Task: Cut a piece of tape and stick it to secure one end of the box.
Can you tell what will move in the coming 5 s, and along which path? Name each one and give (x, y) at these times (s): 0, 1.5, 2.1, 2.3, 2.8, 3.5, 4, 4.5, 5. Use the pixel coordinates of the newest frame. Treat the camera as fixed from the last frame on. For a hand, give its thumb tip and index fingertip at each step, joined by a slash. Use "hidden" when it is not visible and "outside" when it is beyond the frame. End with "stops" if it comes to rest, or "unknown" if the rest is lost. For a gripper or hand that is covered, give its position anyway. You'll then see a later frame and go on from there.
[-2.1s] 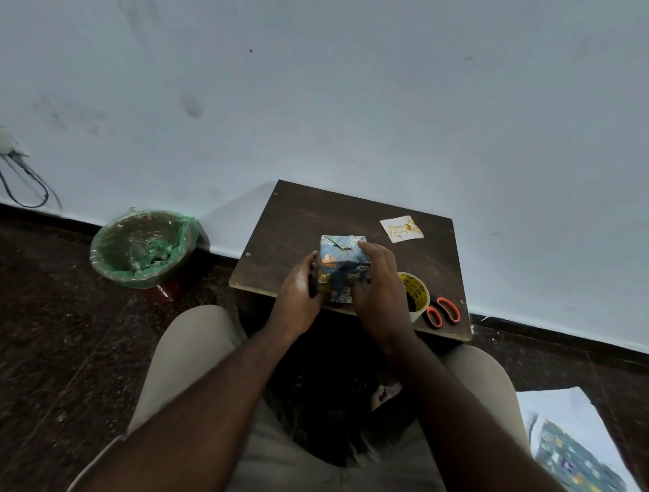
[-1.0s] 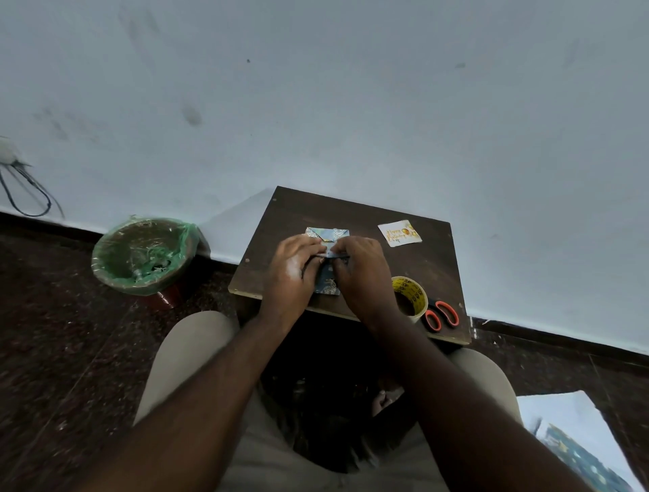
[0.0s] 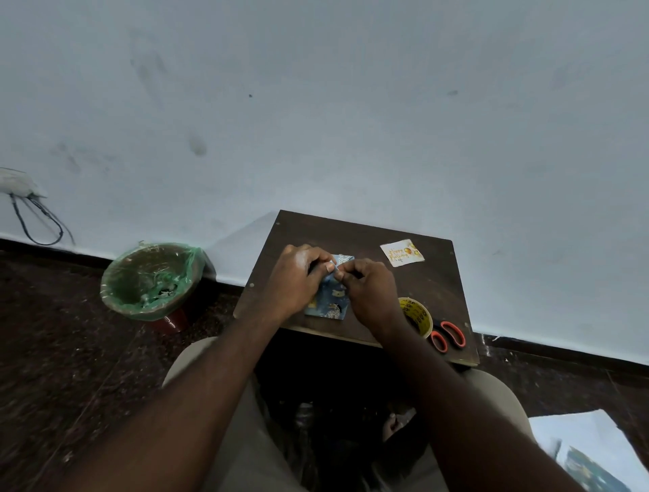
left hand: (329, 262)/(333, 261) (333, 263)/(330, 259) (324, 260)/(320, 248) (316, 256)/(318, 252) (326, 271)/(324, 257) (323, 271)/(322, 258) (324, 270)/(323, 257) (320, 269)/(321, 251) (307, 252)/(318, 257)
right hand: (340, 272)/(336, 274) (345, 271)/(348, 272) (342, 268)/(349, 261) (344, 271)/(350, 265) (353, 264)/(347, 265) (339, 260)/(339, 254) (348, 268)/(342, 257) (334, 262)/(341, 248) (337, 262)/(345, 250)

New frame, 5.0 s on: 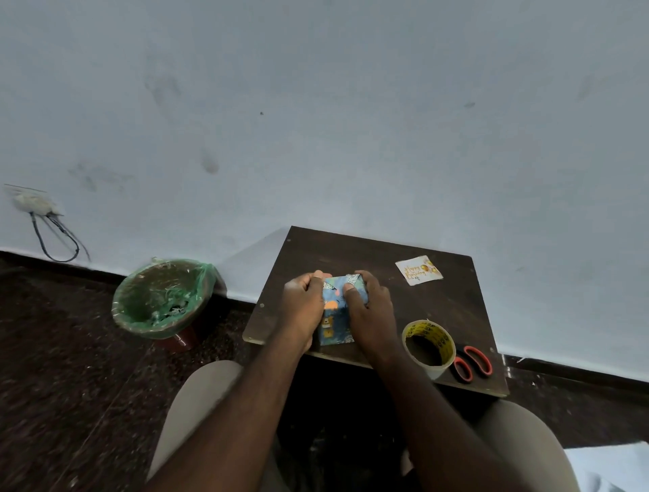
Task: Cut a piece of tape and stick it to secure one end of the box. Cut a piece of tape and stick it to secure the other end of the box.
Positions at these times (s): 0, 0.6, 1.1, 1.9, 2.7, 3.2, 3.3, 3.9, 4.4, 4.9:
roll of clear tape with yellow core: (428, 347) (428, 347) (412, 336) (400, 351) (395, 372) (395, 380) (393, 392) (388, 412) (405, 417) (403, 435)
left hand: (319, 272)/(332, 277) (338, 278)/(327, 267) (347, 284)/(339, 266) (401, 374)/(397, 343) (396, 369)/(398, 350) (395, 367)/(386, 339) (396, 369)/(388, 336) (399, 383)/(403, 378) (415, 387)/(414, 382) (422, 392)/(414, 363)
right hand: (351, 282)/(359, 269) (368, 281)/(354, 278) (387, 337)/(408, 295) (401, 375)/(415, 330) (404, 360)/(406, 352) (404, 361)/(410, 338) (400, 365)/(400, 346) (408, 368)/(403, 356) (413, 367)/(410, 351) (416, 365)/(409, 344)

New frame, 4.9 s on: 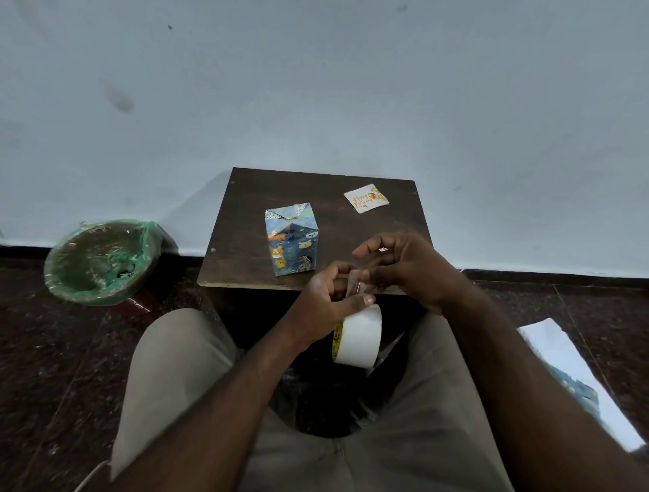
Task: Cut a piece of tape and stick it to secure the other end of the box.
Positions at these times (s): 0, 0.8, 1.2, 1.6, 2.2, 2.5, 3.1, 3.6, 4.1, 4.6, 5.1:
roll of clear tape with yellow core: (357, 336) (350, 331) (356, 345) (351, 352) (343, 334) (345, 325) (356, 325) (356, 324) (344, 321) (340, 320) (340, 329)
scissors with red and black handles: (407, 261) (407, 261) (407, 261) (407, 261) (407, 261) (407, 261) (407, 261) (407, 261) (396, 258) (400, 262) (381, 271)
left hand: (370, 298)/(363, 275) (360, 293)/(375, 274) (361, 313)/(382, 284) (378, 305)/(387, 288) (354, 292)/(362, 271) (348, 280)/(353, 261) (355, 284)/(356, 253) (348, 289)/(345, 265) (345, 286)/(342, 261) (341, 284)/(338, 260) (346, 292)/(344, 268)
right hand: (364, 276)/(357, 259) (372, 270)/(364, 252) (369, 271)/(359, 254) (364, 281)/(353, 263) (356, 258)/(349, 240) (339, 313)/(331, 280) (350, 307)/(330, 278) (347, 309)/(329, 287) (392, 263)/(388, 257) (406, 271)/(412, 263) (390, 284)/(386, 281)

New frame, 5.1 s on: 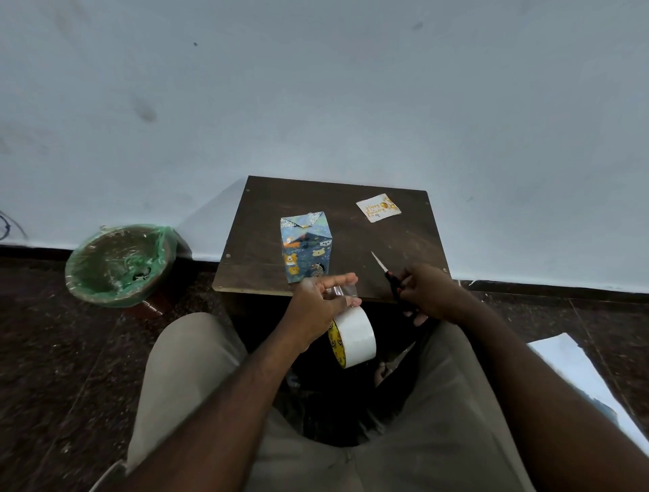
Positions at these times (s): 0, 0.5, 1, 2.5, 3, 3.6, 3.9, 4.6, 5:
roll of clear tape with yellow core: (352, 337) (351, 336) (356, 351) (352, 344) (350, 348) (351, 347) (360, 351) (349, 373) (348, 370)
scissors with red and black handles: (393, 280) (393, 296) (382, 310) (392, 306) (413, 273) (403, 273) (411, 271) stops
left hand: (358, 301)/(357, 276) (357, 300)/(357, 276) (362, 315)/(370, 293) (363, 309)/(363, 274) (362, 315)/(360, 279) (363, 316)/(359, 276) (365, 319)/(368, 283) (356, 326)/(374, 283) (354, 321)/(371, 274)
right hand: (402, 294)/(397, 290) (396, 306)/(384, 293) (390, 322)/(377, 311) (391, 323)/(384, 312) (410, 285)/(419, 281) (407, 286)/(404, 280) (355, 293)/(353, 271) (353, 286)/(347, 279) (351, 282)/(345, 275)

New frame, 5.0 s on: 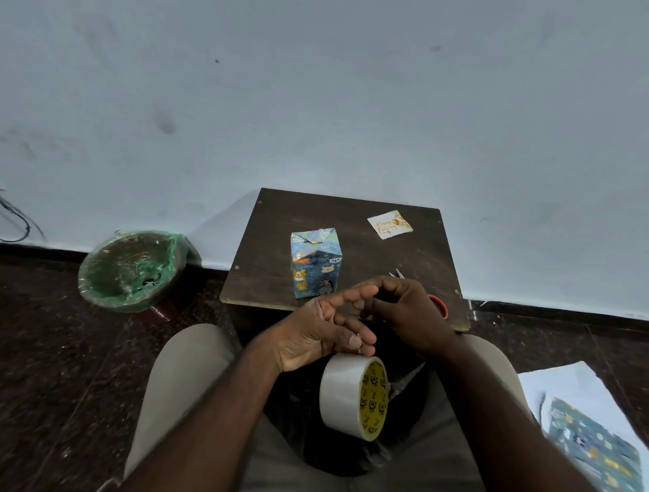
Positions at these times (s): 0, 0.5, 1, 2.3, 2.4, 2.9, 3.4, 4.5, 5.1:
roll of clear tape with yellow core: (354, 396) (321, 412) (341, 402) (354, 397) (352, 399) (344, 374) (335, 380) (333, 383) (332, 385)
small piece of clear tape: (361, 303) (364, 315) (370, 307) (369, 301) (367, 289) (370, 273) (349, 261) (349, 271) (348, 263)
left hand: (362, 345)/(381, 295) (357, 359)/(366, 326) (356, 340)/(371, 303) (362, 358)/(371, 330) (361, 363)/(367, 338) (354, 348)/(357, 322) (350, 355)/(355, 332) (347, 358)/(358, 336) (345, 361)/(357, 340)
right hand: (360, 302)/(354, 295) (359, 317)/(342, 296) (357, 312)/(357, 297) (375, 299)/(371, 291) (383, 285)/(381, 277) (382, 269)/(374, 267) (351, 265)/(351, 266) (345, 294)/(352, 276) (340, 274)/(347, 252)

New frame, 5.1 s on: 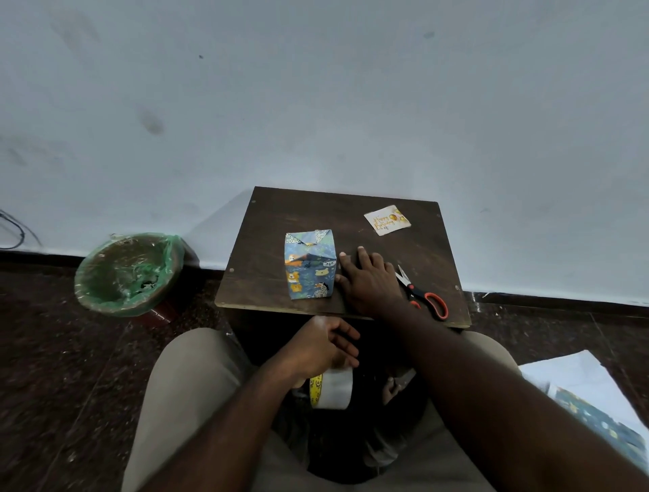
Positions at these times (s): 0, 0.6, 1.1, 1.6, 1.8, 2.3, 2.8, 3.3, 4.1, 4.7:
roll of clear tape with yellow core: (331, 389) (330, 391) (329, 392) (328, 394) (322, 393) (324, 390) (358, 376) (352, 371) (378, 367) (380, 366)
left hand: (343, 363)/(355, 342) (343, 366)/(356, 344) (343, 368)/(356, 345) (339, 369)/(354, 348) (335, 367)/(351, 344) (337, 367)/(351, 344) (357, 339)/(356, 310) (358, 341)/(356, 302) (385, 333)/(366, 308) (393, 358)/(365, 296)
right hand: (337, 273)/(343, 250) (346, 286)/(343, 264) (345, 295)/(347, 280) (339, 276)/(342, 254) (337, 283)/(344, 261) (351, 304)/(352, 301) (341, 354)/(343, 332) (356, 336)/(349, 339) (378, 317)/(371, 324) (393, 317)/(382, 326)

